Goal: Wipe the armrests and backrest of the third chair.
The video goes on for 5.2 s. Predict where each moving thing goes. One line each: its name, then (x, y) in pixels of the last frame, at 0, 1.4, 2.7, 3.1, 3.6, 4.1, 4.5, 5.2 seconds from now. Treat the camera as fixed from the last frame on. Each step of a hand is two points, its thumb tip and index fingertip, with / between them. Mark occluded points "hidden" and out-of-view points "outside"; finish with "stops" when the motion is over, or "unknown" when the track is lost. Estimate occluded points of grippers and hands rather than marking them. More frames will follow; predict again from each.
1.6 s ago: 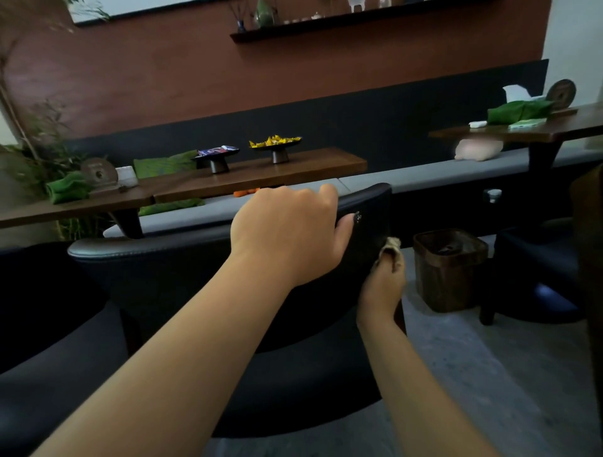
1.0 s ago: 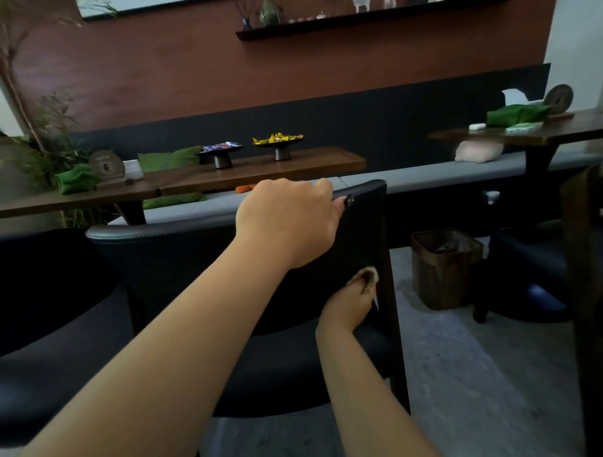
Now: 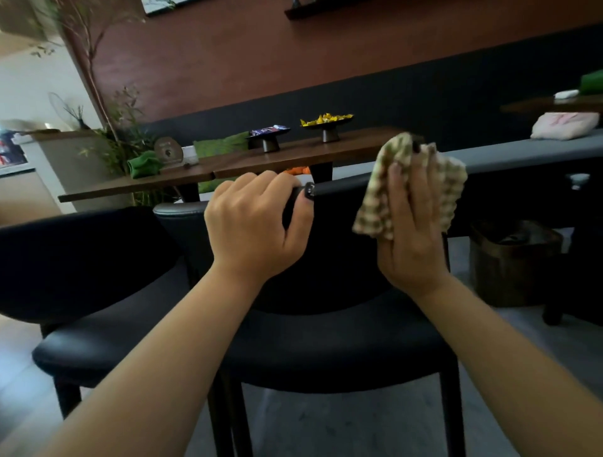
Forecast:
green and beige checkered cloth: (407, 179) (386, 289) (317, 258) (309, 259) (260, 210) (292, 286) (195, 207) (164, 209)
left hand: (300, 181)/(292, 196) (294, 178)/(289, 196) (238, 282)/(205, 262) (224, 292)/(252, 282) (219, 303)/(251, 292) (216, 313)/(256, 289) (216, 316)/(257, 288) (217, 321)/(259, 290)
right hand: (375, 207)/(399, 158) (373, 294)/(393, 272) (324, 284)/(303, 284) (304, 295)/(281, 280) (259, 252)/(239, 238) (301, 306)/(269, 293) (191, 246)/(181, 229) (154, 244)/(154, 218)

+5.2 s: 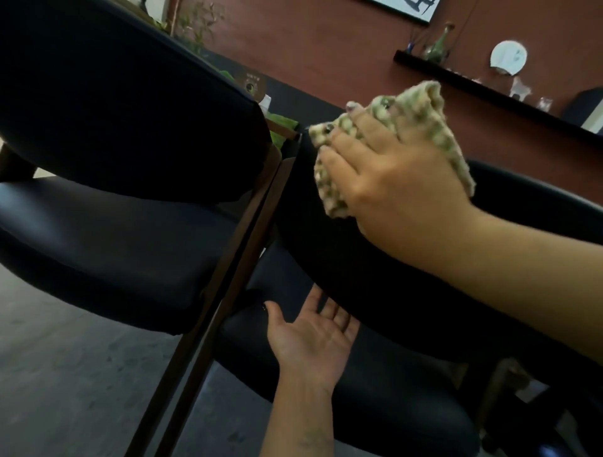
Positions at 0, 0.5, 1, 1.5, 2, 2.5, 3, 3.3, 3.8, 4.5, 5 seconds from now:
green and beige checkered cloth: (391, 132) (337, 163) (299, 197) (319, 124) (344, 107) (345, 144) (503, 197) outside outside (482, 365) (535, 337)
left hand: (273, 291)/(333, 283) (277, 297)/(337, 282) (255, 272)/(319, 262) (248, 268)/(320, 263) (256, 259)/(322, 257) (328, 249)/(333, 250) (456, 258)/(371, 206) (519, 296)/(478, 212) (503, 307)/(466, 221) (391, 295)/(360, 253) (285, 274)/(306, 268)
right hand: (351, 164)/(343, 135) (304, 198)/(288, 170) (274, 244)/(268, 218) (274, 178)/(281, 163) (286, 147)/(291, 143) (367, 140)/(365, 117) (531, 215)/(518, 156) outside outside (469, 366)/(487, 343) (510, 362)/(532, 325)

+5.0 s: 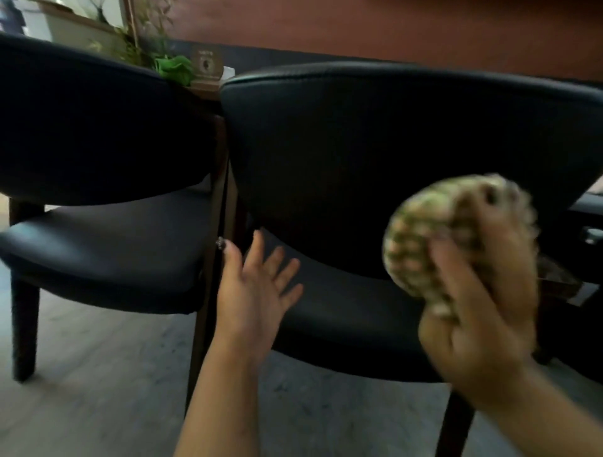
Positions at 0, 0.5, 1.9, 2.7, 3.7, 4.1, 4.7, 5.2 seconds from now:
green and beige checkered cloth: (448, 236) (315, 298) (444, 328) (339, 317) (411, 330) (407, 338) (384, 324) (371, 327)
left hand: (229, 237)/(265, 228) (211, 209)/(229, 222) (293, 305)/(299, 280) (286, 290)/(289, 272) (380, 307)/(381, 295) (392, 355)/(387, 309) (380, 323)/(381, 312) (354, 306)/(373, 309)
right hand: (432, 267)/(438, 224) (327, 301)/(298, 292) (462, 366)/(448, 330) (354, 347)/(335, 326) (449, 330)/(454, 289) (449, 327)/(440, 313) (404, 322)/(406, 307) (389, 357)/(375, 341)

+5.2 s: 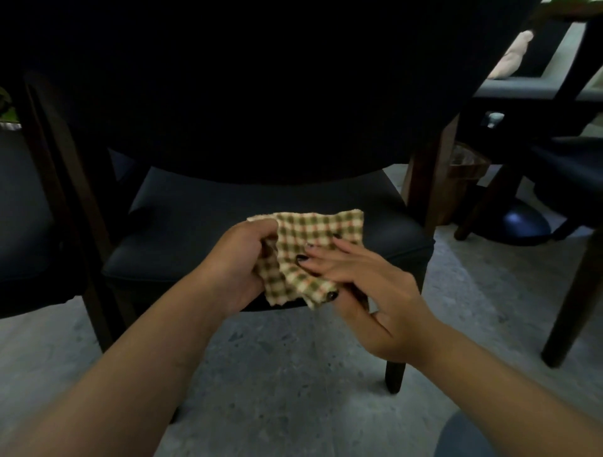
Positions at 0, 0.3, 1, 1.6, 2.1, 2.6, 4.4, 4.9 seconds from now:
green and beige checkered cloth: (303, 251) (319, 258) (407, 222) (267, 249) (145, 275) (218, 287) hidden (324, 275)
left hand: (279, 232)/(304, 229) (310, 237)/(314, 222) (281, 221)/(286, 212) (81, 216)/(91, 209) (69, 255)/(98, 259) (128, 268)/(116, 284) (110, 285)/(176, 283) (140, 277)/(171, 288)
right hand: (328, 280)/(310, 266) (345, 257)/(339, 243) (401, 238)/(410, 208) (243, 281)/(246, 244) (129, 322)/(115, 308) (229, 323)/(230, 321) unknown

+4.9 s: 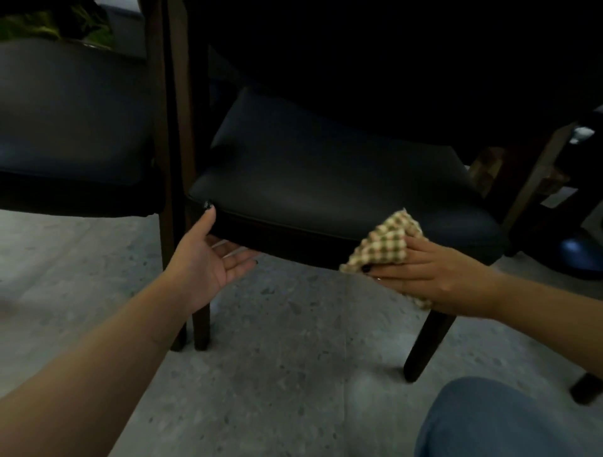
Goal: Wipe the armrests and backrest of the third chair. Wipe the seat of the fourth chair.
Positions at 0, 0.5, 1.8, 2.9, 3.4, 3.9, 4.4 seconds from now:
green and beige checkered cloth: (388, 248) (244, 114) (516, 176) hidden outside outside outside
left hand: (217, 208)/(237, 226) (205, 208)/(232, 225) (466, 269)/(467, 207) unknown
right hand: (404, 290)/(371, 269) (249, 118)/(236, 94) (524, 225)/(511, 179) unknown

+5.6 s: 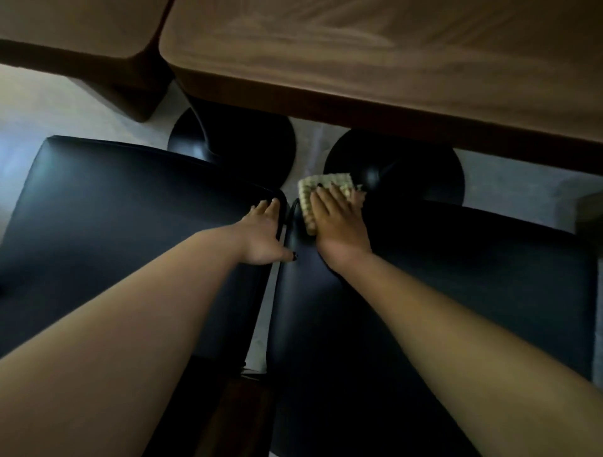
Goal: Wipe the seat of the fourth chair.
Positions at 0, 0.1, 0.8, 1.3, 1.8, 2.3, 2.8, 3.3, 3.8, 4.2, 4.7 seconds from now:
green and beige checkered cloth: (327, 196) (316, 199) (449, 217) (589, 272) (476, 268) (331, 225) (323, 267) (302, 393) (378, 251) (343, 441) (432, 241)
left hand: (297, 253)/(274, 194) (299, 253)/(279, 194) (352, 287)/(369, 222) (416, 314)/(405, 232) (328, 306)/(306, 213) (269, 283)/(299, 209) (266, 285)/(301, 207) (280, 298)/(335, 248) (288, 293)/(337, 246) (291, 293)/(336, 239) (290, 292)/(337, 241)
right hand: (320, 216)/(316, 185) (307, 236)/(297, 202) (444, 247)/(444, 204) (569, 303)/outside (439, 294)/(467, 257) (309, 259)/(314, 218) (337, 287)/(318, 270) (322, 439)/(299, 418) (392, 280)/(373, 260) outside (442, 280)/(425, 251)

